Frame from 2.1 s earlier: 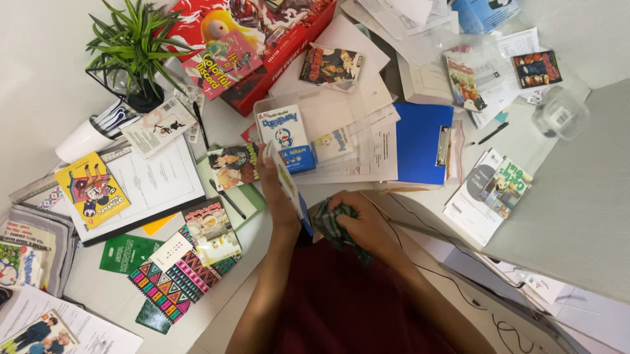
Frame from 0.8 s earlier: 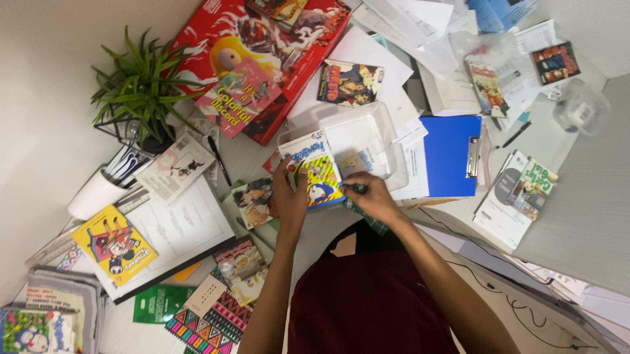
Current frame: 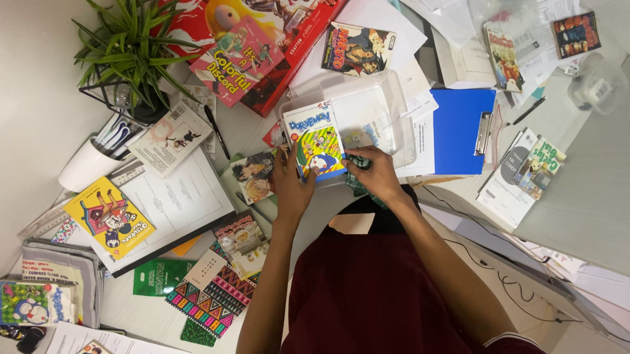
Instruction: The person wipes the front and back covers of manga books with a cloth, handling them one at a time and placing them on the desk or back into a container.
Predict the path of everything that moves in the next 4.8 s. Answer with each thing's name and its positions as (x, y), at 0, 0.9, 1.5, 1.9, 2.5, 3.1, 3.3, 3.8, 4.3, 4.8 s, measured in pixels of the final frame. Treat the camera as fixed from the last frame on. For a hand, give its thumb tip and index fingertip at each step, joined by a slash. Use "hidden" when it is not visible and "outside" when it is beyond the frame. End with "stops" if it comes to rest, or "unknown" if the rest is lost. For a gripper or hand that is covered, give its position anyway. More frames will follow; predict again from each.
green plaid cloth: (358, 171) (356, 164) (354, 167) (355, 170) (352, 187) (366, 195) (367, 202) (379, 271) (417, 348) outside
left hand: (315, 170)/(293, 143) (326, 181)/(298, 156) (326, 182)/(297, 158) (326, 181)/(294, 158) (325, 181)/(317, 166) (336, 190)/(338, 183) (331, 197)/(333, 190) (350, 260)/(350, 250) outside outside
right hand: (345, 163)/(345, 150) (344, 169)/(342, 146) (343, 171)/(345, 147) (344, 173)/(346, 153) (340, 194)/(346, 160) (358, 195)/(365, 168) (359, 200)/(365, 174) (367, 274)/(368, 246) (408, 348)/(408, 325) outside

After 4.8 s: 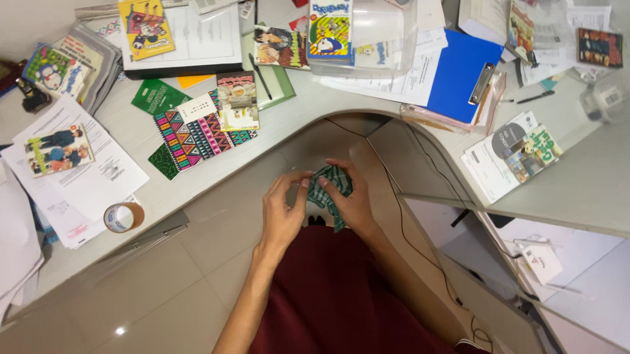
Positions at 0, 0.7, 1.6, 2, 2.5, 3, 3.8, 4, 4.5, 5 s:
green plaid cloth: (330, 190) (203, 262) outside outside outside outside outside outside outside outside
left hand: (305, 181)/(309, 174) (169, 286)/(165, 275) outside outside outside outside outside outside outside outside
right hand: (322, 181)/(328, 162) (191, 263)/(186, 244) outside outside outside outside outside outside outside outside

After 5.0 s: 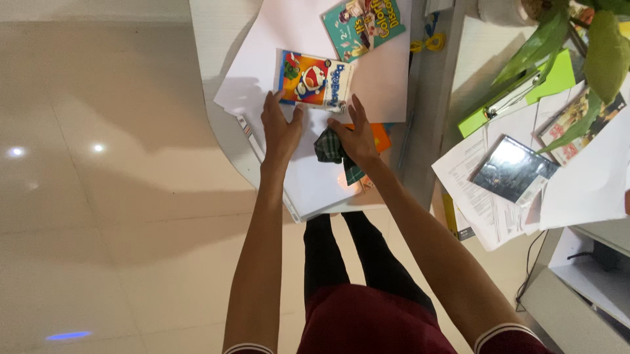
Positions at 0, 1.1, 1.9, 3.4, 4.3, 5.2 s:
green plaid cloth: (334, 149) (338, 203) (294, 260) outside outside outside
orange Doraemon manga: (314, 81) (298, 149) (238, 283) outside outside outside
left hand: (301, 108)/(281, 91) (271, 162)/(251, 141) (230, 310)/(223, 290) outside outside outside
right hand: (330, 122)/(354, 96) (338, 177)/(336, 170) (286, 231)/(277, 218) outside/(167, 347) outside/(240, 341) outside/(282, 344)

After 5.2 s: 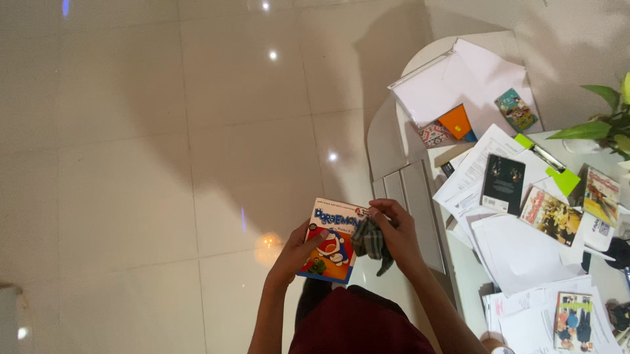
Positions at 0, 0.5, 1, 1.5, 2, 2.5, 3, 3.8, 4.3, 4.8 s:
green plaid cloth: (372, 241) (355, 270) outside outside outside outside outside outside outside outside
orange Doraemon manga: (331, 242) (321, 281) (338, 351) outside outside outside outside outside outside outside
left hand: (326, 231)/(326, 217) (312, 273)/(315, 262) (328, 344)/(331, 328) outside/(320, 345) outside outside outside outside outside outside
right hand: (374, 211)/(371, 204) (354, 244)/(354, 236) (371, 336)/(370, 330) outside outside outside outside outside outside outside

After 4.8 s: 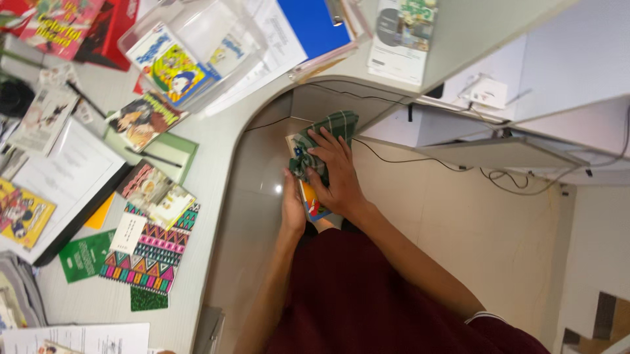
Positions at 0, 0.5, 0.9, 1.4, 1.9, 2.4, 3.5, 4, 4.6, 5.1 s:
green plaid cloth: (323, 146) (386, 160) (453, 168) (487, 169) (490, 146) (493, 149) (481, 140) (447, 153) (468, 138) (434, 140)
orange Doraemon manga: (315, 173) (368, 171) (419, 190) (450, 185) (457, 154) (444, 172) (447, 159) (441, 153) (430, 162) (428, 140)
left hand: (283, 171)/(306, 158) (329, 170)/(353, 157) (396, 179)/(414, 168) (427, 173)/(440, 160) (436, 145)/(453, 135) (434, 161)/(437, 146) (430, 143)/(440, 133) (436, 149)/(434, 132) (408, 146)/(422, 139) (420, 132)/(420, 116)
right hand: (309, 170)/(311, 150) (354, 191)/(357, 168) (427, 181)/(446, 159) (455, 183)/(470, 161) (460, 160)/(480, 137) (466, 156)/(480, 133) (450, 154)/(462, 129) (448, 159)/(461, 135) (444, 154)/(456, 129) (432, 146)/(440, 125)

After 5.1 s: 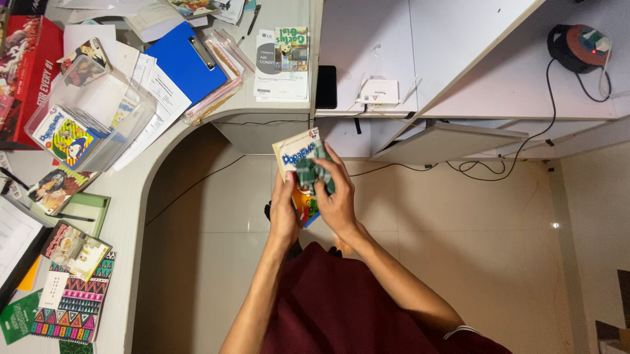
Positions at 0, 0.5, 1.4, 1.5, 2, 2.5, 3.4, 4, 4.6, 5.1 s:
green plaid cloth: (315, 174) (299, 140) (238, 97) (229, 89) (171, 70) (138, 67) (108, 52) (99, 35) (103, 34) (110, 43)
orange Doraemon manga: (305, 177) (296, 152) (237, 108) (230, 104) (184, 104) (164, 104) (143, 87) (143, 72) (141, 67) (136, 70)
left hand: (288, 174)/(295, 155) (266, 152)/(290, 141) (213, 104)/(234, 100) (204, 100)/(229, 95) (155, 100)/(178, 95) (135, 105)/(163, 92) (114, 95)/(129, 86) (113, 81)/(134, 66) (112, 72)/(127, 66) (103, 81)/(116, 70)
right hand: (317, 179)/(314, 159) (296, 169)/(291, 150) (242, 131)/(228, 105) (226, 122)/(220, 98) (176, 102)/(157, 79) (157, 100)/(133, 95) (131, 80)/(108, 68) (123, 68)/(102, 55) (122, 59)/(100, 46) (119, 60)/(99, 48)

